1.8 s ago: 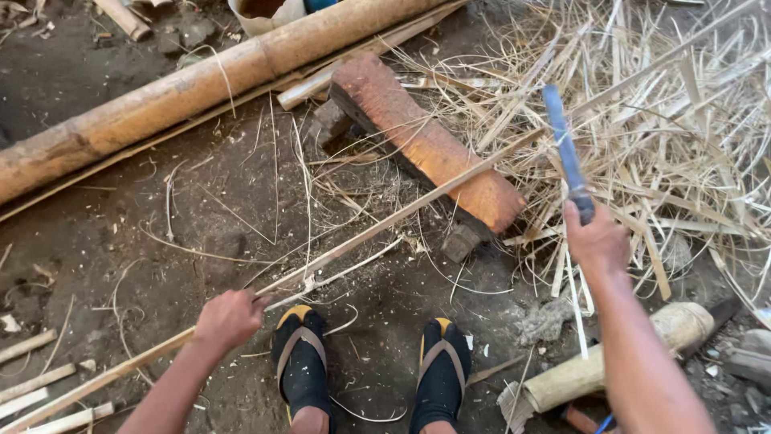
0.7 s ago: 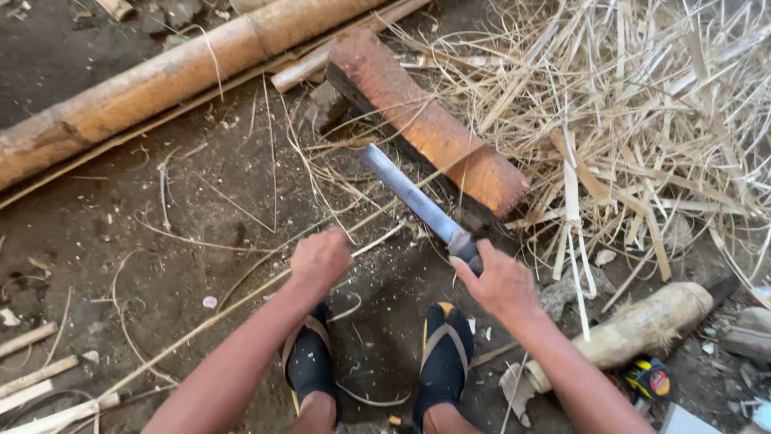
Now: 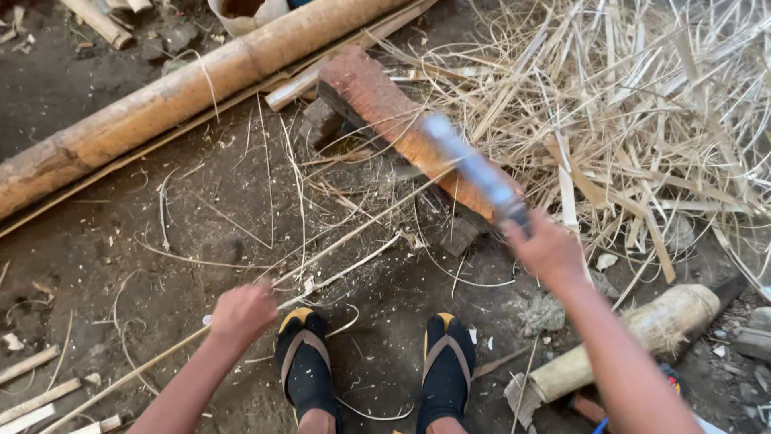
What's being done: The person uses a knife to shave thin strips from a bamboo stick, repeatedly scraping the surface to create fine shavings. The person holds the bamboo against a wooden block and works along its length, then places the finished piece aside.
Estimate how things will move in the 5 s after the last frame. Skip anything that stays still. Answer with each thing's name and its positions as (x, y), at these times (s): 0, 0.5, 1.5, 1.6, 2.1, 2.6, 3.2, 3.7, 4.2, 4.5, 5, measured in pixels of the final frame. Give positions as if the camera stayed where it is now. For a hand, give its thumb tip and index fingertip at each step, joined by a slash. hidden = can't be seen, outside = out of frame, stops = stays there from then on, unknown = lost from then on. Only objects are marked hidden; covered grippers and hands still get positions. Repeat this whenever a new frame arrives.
long knife with black and blue handle: (482, 177) (447, 194) (458, 190) (408, 230) (446, 201) (579, 155) (399, 256) (404, 255) (384, 262) (556, 156) (440, 209)
long thin bamboo strip: (265, 291) (357, 228) (351, 236) (355, 233) (360, 242) (344, 243) (272, 290) (337, 246) (346, 238) (348, 234) (348, 241)
left hand: (269, 297)/(266, 296) (273, 288)/(259, 301) (308, 270)/(303, 271) (309, 272)/(301, 277) (330, 270)/(319, 283) (278, 287)/(266, 281) (326, 261)/(322, 265) (266, 295)/(256, 296) (295, 272)/(286, 276) (274, 283)/(259, 286) (325, 260)/(314, 265)
right hand: (499, 226)/(524, 234) (482, 237)/(507, 241) (479, 246)/(500, 254) (454, 271)/(481, 264) (472, 251)/(494, 252) (559, 214)/(578, 230) (450, 290)/(476, 277) (463, 288)/(486, 273) (448, 289)/(474, 277) (545, 220)/(566, 229) (463, 265)/(491, 268)

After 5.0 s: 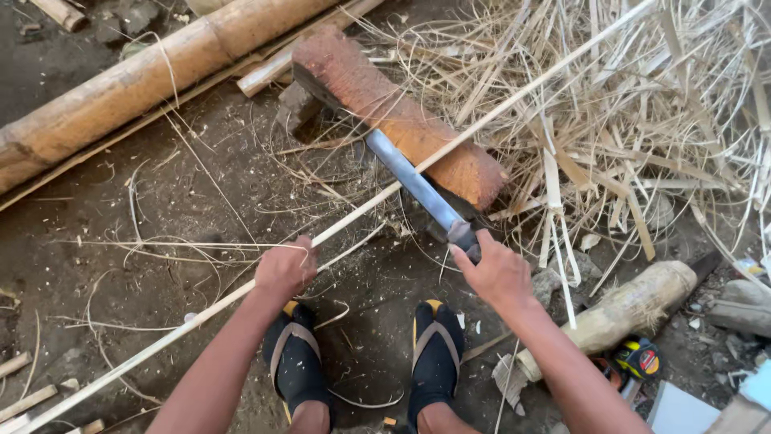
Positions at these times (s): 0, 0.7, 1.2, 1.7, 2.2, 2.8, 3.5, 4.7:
long knife with black and blue handle: (424, 195) (382, 224) (401, 209) (470, 165) (422, 207) (436, 190) (375, 225) (493, 164)
long thin bamboo strip: (331, 230) (321, 233) (305, 237) (294, 247) (301, 250) (270, 271) (257, 270) (254, 265)
left hand: (308, 251)/(298, 257) (304, 254)/(295, 259) (272, 264)/(262, 283) (210, 305)/(206, 313) (357, 219)/(349, 223) (267, 281)/(259, 281) (281, 266)/(272, 276) (268, 270)/(245, 276)
right hand: (449, 252)/(477, 253) (428, 267)/(454, 258) (437, 258)/(461, 255) (482, 226)/(503, 232) (461, 251)/(487, 241) (473, 237)/(500, 234) (418, 271)/(443, 262) (500, 223)/(521, 234)

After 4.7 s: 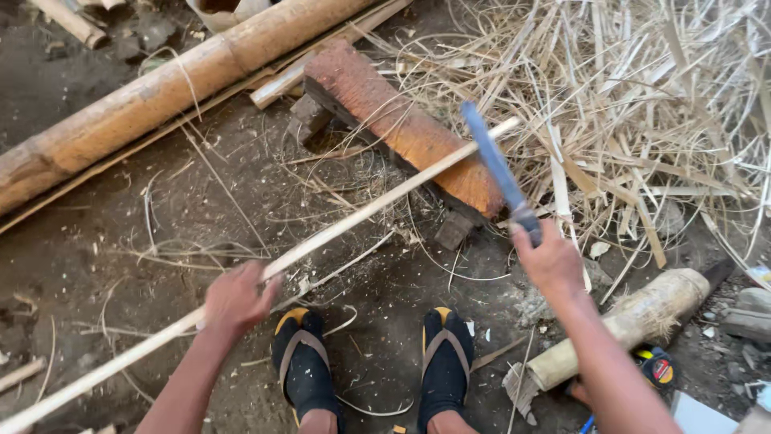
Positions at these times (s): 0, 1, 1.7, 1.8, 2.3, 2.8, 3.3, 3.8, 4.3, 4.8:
long knife with black and blue handle: (501, 172) (498, 169) (466, 182) (476, 174) (489, 165) (489, 171) (555, 182) (494, 210) stops
long thin bamboo strip: (265, 272) (251, 280) (238, 293) (239, 293) (244, 291) (250, 283) (249, 275) (222, 296) (27, 414) outside
left hand: (279, 277)/(256, 283) (263, 280)/(253, 284) (260, 284)/(251, 289) (258, 285)/(251, 288) (250, 293)/(238, 298) (244, 294)/(229, 299) (249, 288)/(230, 292) (267, 266)/(258, 272) (194, 323)/(183, 318) (164, 367)/(149, 350)
right hand: (509, 230)/(530, 241) (498, 226)/(519, 233) (477, 244)/(499, 252) (481, 236)/(501, 247) (492, 227)/(518, 235) (498, 232)/(525, 234) (529, 229)/(545, 243) (402, 234)/(401, 200) (272, 278)/(263, 271) (167, 341)/(192, 331)

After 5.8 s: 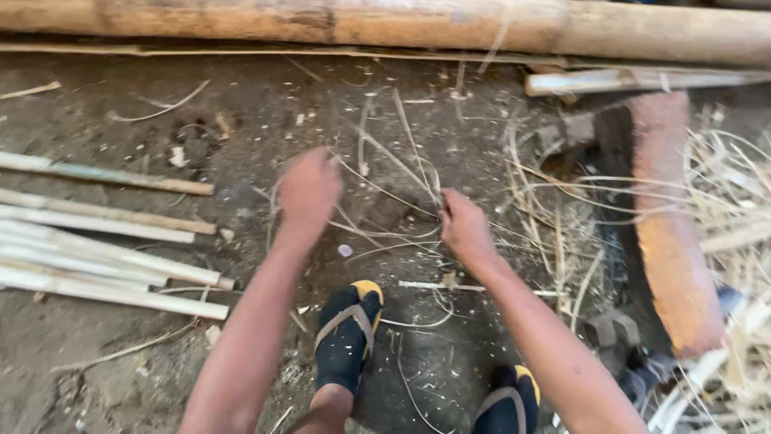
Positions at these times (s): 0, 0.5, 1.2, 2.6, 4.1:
long thin bamboo strip: (349, 52) (349, 52) (349, 52) (349, 52) (638, 176)
bunch of thin curly bamboo shavings: (416, 199) (481, 221) (468, 242) (737, 206) hidden
left hand: (335, 162)/(327, 156) (467, 248)/(448, 216) (456, 261)/(431, 225) (569, 248)/(571, 237) (637, 178)/(667, 128)
right hand: (451, 211)/(449, 191) (518, 239)/(542, 208) (533, 255)/(521, 240) (743, 227)/(759, 207) (654, 181)/(630, 191)

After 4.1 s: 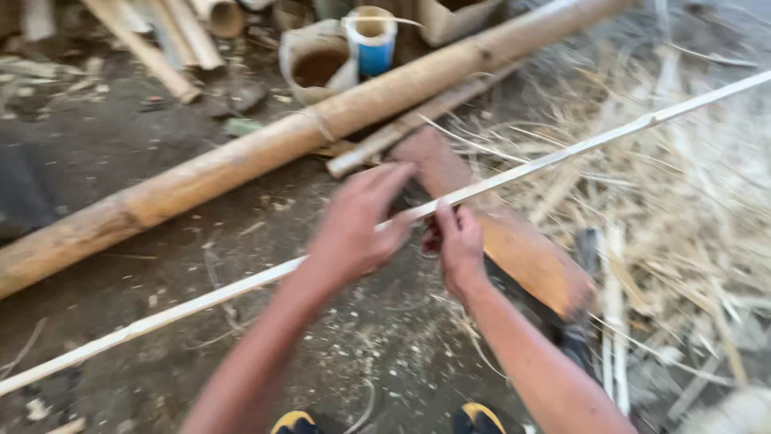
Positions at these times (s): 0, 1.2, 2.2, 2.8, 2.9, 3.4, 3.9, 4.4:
long knife with black and blue handle: (583, 307) (580, 306) (467, 271) (440, 229) (428, 241) (415, 246) (398, 251) (354, 269)
long thin bamboo strip: (410, 216) (445, 243) (533, 212) (491, 205) (486, 205) (479, 208) (474, 209) (470, 208)
left hand: (400, 223)/(396, 178) (546, 359)/(558, 321) (366, 275)/(360, 253) (510, 200)/(499, 182) (505, 202)/(499, 181) (502, 203)/(502, 193) (514, 198)/(505, 192) (509, 196)/(510, 196)
right hand: (448, 199)/(442, 213) (564, 351)/(581, 345) (466, 321)/(470, 322) (434, 312)/(440, 296) (430, 318)/(436, 296) (419, 326)/(425, 307) (401, 306)/(410, 323) (376, 316)/(383, 315)

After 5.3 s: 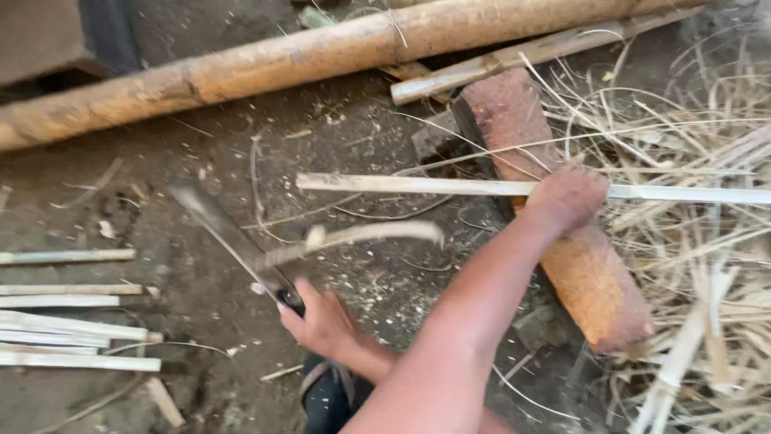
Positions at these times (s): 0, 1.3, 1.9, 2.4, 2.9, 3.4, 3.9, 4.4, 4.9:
long knife with black and blue handle: (241, 250) (464, 214) (352, 203) (401, 232) (512, 203) (483, 209) (442, 214) (326, 232) (360, 248)
long thin bamboo strip: (536, 189) (543, 189) (531, 190) (553, 193) (562, 189) (556, 188) (537, 191) (544, 190) (552, 195)
right hand: (302, 301)/(315, 293) (414, 268)/(424, 267) (354, 267)/(363, 270) (407, 297)/(434, 282) (475, 297)/(486, 281) (435, 284)/(443, 282) (400, 273)/(407, 274) (341, 291)/(355, 284) (385, 318)/(397, 312)

